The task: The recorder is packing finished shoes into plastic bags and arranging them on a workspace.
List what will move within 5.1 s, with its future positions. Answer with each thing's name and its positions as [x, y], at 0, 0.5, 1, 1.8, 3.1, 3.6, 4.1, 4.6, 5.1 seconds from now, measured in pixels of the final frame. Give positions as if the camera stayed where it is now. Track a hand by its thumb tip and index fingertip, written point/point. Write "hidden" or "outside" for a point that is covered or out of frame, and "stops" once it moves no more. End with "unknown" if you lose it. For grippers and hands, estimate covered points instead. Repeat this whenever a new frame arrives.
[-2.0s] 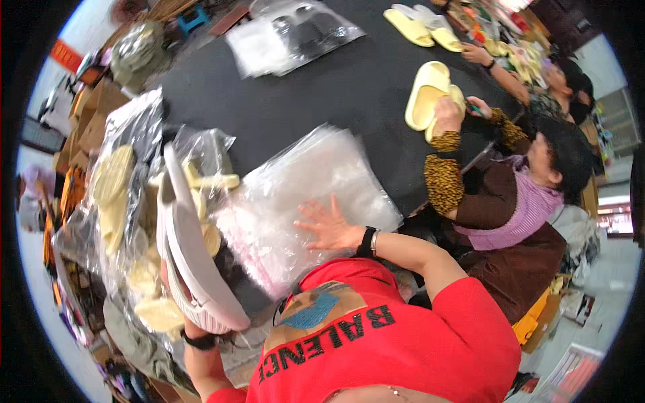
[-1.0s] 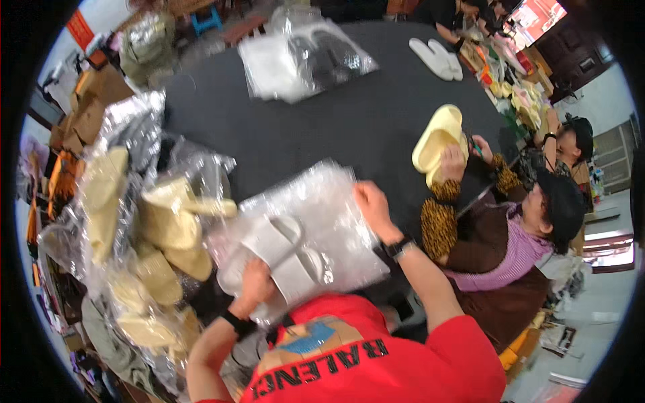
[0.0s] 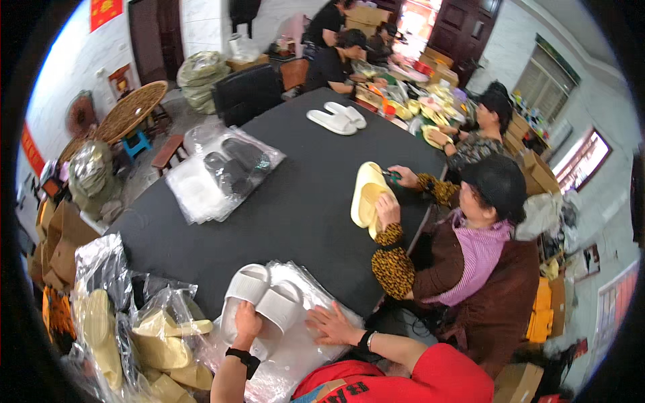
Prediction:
pair of white slippers: [261, 307] [295, 306] [248, 259] [316, 236] [348, 228] stops
pair of yellow slippers: [166, 339] [166, 339] [166, 339] [166, 339] [166, 339] [166, 339] [166, 339] [202, 333] [269, 351]
clear plastic bag: [168, 327] [168, 327] [168, 327] [168, 327] [168, 327] [168, 327] [165, 332] [186, 339] [261, 354]
left hand: [254, 314]/[254, 306] [289, 322]/[287, 311] [237, 272]/[236, 262] [309, 282]/[306, 269] [283, 394]/[265, 373] [221, 400]/[212, 393] [192, 349]/[189, 338] [119, 360]/[121, 348] [194, 348]/[197, 340]
right hand: [316, 342]/[307, 322] [324, 359]/[313, 343] [322, 361]/[308, 343] [320, 359]/[307, 342] [328, 347]/[314, 332] [331, 347]/[315, 329] [325, 352]/[308, 336] [322, 352]/[306, 336] [324, 351]/[308, 330]

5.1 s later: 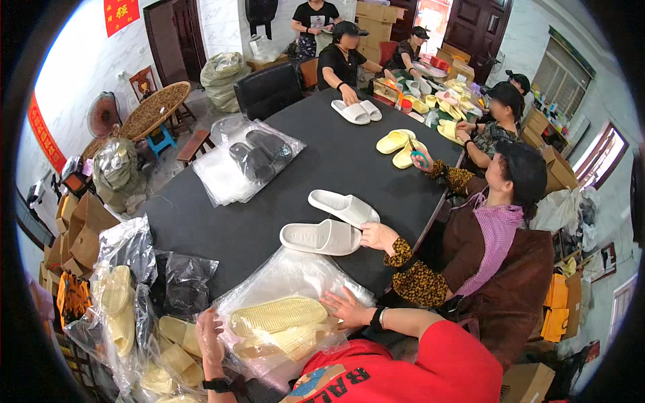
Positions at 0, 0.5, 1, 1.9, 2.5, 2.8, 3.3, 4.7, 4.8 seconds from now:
left hand: [209, 315]/[213, 309] [206, 361]/[203, 356] [219, 356]/[215, 349] [225, 366]/[219, 364] [233, 371]/[236, 365] [278, 365]/[275, 351] [270, 352]/[262, 338] [256, 330]/[251, 322] [259, 328]/[249, 316]
right hand: [337, 330]/[322, 308] [339, 330]/[325, 307] [340, 323]/[331, 297] [318, 301]/[316, 295] [321, 308]/[319, 303] [317, 307]/[316, 301] [314, 308]/[313, 289] [312, 291]/[307, 281] [312, 288]/[309, 280]

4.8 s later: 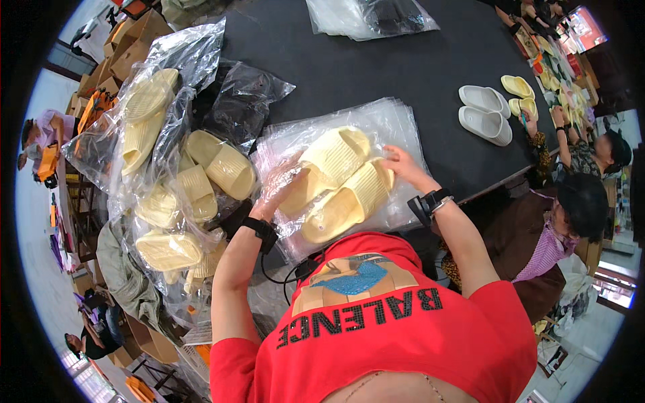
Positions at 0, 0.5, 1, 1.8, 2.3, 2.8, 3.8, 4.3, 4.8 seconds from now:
pair of yellow slippers: [336, 184] [336, 183] [310, 178] [274, 207] [268, 169] [349, 154] [316, 163] [361, 166] [453, 72]
clear plastic bag: [333, 186] [336, 182] [340, 176] [344, 172] stops
left hand: [305, 177]/[300, 159] [343, 204]/[332, 179] [317, 183]/[321, 170] [272, 211]/[265, 200] [259, 179]/[258, 166] [351, 156]/[351, 147] [316, 172]/[314, 161] [347, 179]/[355, 162] [324, 196]/[328, 178]
right hand: [383, 162]/[382, 152] [401, 173]/[400, 175] [417, 192]/[418, 190] [378, 163]/[381, 141] [345, 201]/[342, 173] [384, 221]/[384, 194] [385, 190]/[387, 166] [403, 171]/[400, 160] [439, 122]/[452, 108]

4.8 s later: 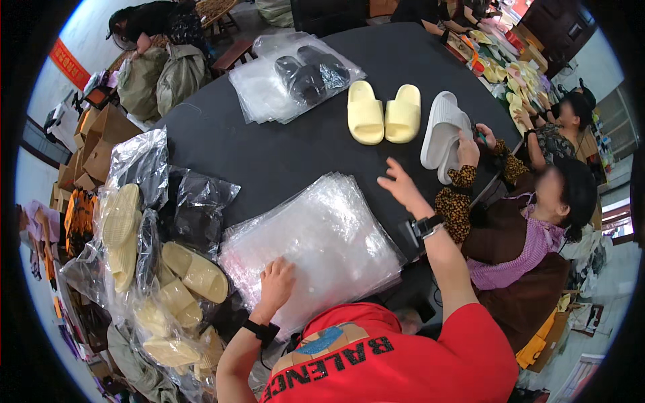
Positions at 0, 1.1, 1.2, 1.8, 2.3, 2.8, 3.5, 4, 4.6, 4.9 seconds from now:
pair of yellow slippers: [163, 338] [163, 338] [163, 338] [161, 339] [209, 346] [289, 266] [288, 265] [289, 257] [279, 259] [263, 270]
clear plastic bag: [163, 335] [163, 335] [163, 335] [164, 337] [197, 335] [289, 268] [290, 265] [291, 260] [293, 258] [297, 258]
left hand: [293, 280]/[291, 264] [254, 275]/[230, 265] [254, 276]/[229, 267] [189, 336]/[179, 329] [144, 360]/[134, 340] [205, 314]/[200, 306] [254, 279]/[252, 269] [261, 268]/[256, 246] [282, 266]/[280, 256] [265, 277]/[262, 266]
right hand: [379, 181]/[391, 160] [358, 242]/[367, 217] [358, 241]/[369, 212] [347, 260]/[340, 237] [309, 276]/[298, 257] [337, 247]/[338, 242] [344, 259]/[341, 245] [345, 245]/[343, 228] [363, 235]/[363, 232] [374, 238]/[372, 237]

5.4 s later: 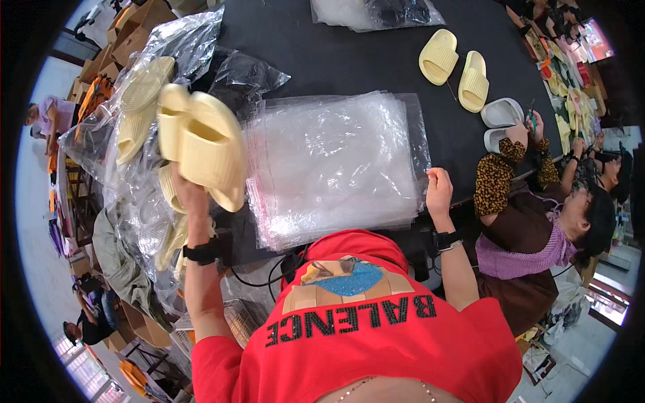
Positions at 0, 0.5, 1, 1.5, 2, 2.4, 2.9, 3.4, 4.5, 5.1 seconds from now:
pair of yellow slippers: [202, 144] [346, 158] [285, 137] [349, 134] [316, 182] [333, 158] [433, 81] [505, 72] stops
pair of yellow slippers: [173, 186] [173, 186] [173, 186] [173, 186] [173, 186] [173, 186] [173, 186] [173, 186] [198, 171] [244, 159]
clear plastic bag: [341, 161] [323, 170] [340, 169] [336, 162] stops
clear plastic bag: [171, 188] [171, 188] [171, 188] [171, 188] [171, 188] [171, 188] [171, 188] [171, 188] [198, 174] [253, 166]
left hand: [194, 162]/[190, 151] [343, 163]/[342, 154] [278, 141]/[278, 135] [347, 138]/[351, 130] [312, 194]/[316, 186] [313, 173]/[318, 165] [326, 159]/[334, 145] [288, 188]/[285, 171] [180, 181]/[161, 186] [230, 208]/[219, 193]
right hand: [432, 175]/[430, 172] [400, 189]/[405, 177] [405, 190]/[404, 180] [354, 227]/[351, 195] [369, 209]/[372, 177] [370, 191]/[378, 151] [453, 112]/[459, 101] [408, 149]/[420, 130] [365, 201]/[366, 174] [361, 189]/[361, 171]

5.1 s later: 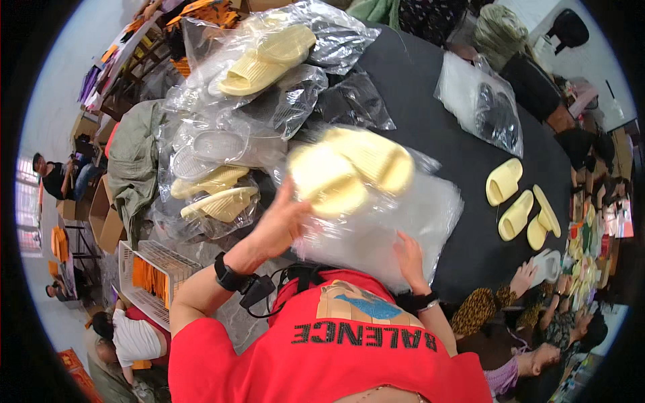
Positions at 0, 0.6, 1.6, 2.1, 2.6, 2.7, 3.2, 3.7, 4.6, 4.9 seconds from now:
pair of yellow slippers: [348, 170] [391, 201] [393, 209] [382, 206] [328, 175] [314, 161] [418, 175] [378, 149] [358, 166] [405, 224]
clear plastic bag: [351, 181] [388, 208] [388, 213] [383, 217] [389, 219] [387, 217] [386, 247] [387, 224] [395, 223] [379, 216]
left hand: [299, 197]/[291, 177] [352, 182]/[349, 168] [367, 201]/[380, 189] [377, 213]/[387, 207] [316, 176]/[321, 169] [305, 157]/[308, 148] [396, 191]/[412, 171] [381, 152]/[384, 144] [345, 167]/[351, 156] [401, 224]/[407, 218]
right hand: [391, 249]/[398, 235] [434, 246]/[424, 242] [425, 234]/[429, 229] [418, 255]/[413, 260] [437, 259]/[430, 264] [438, 258]/[433, 264] [429, 255]/[429, 257] [421, 272]/[421, 273] [420, 275]/[433, 267] [412, 283]/[419, 272]

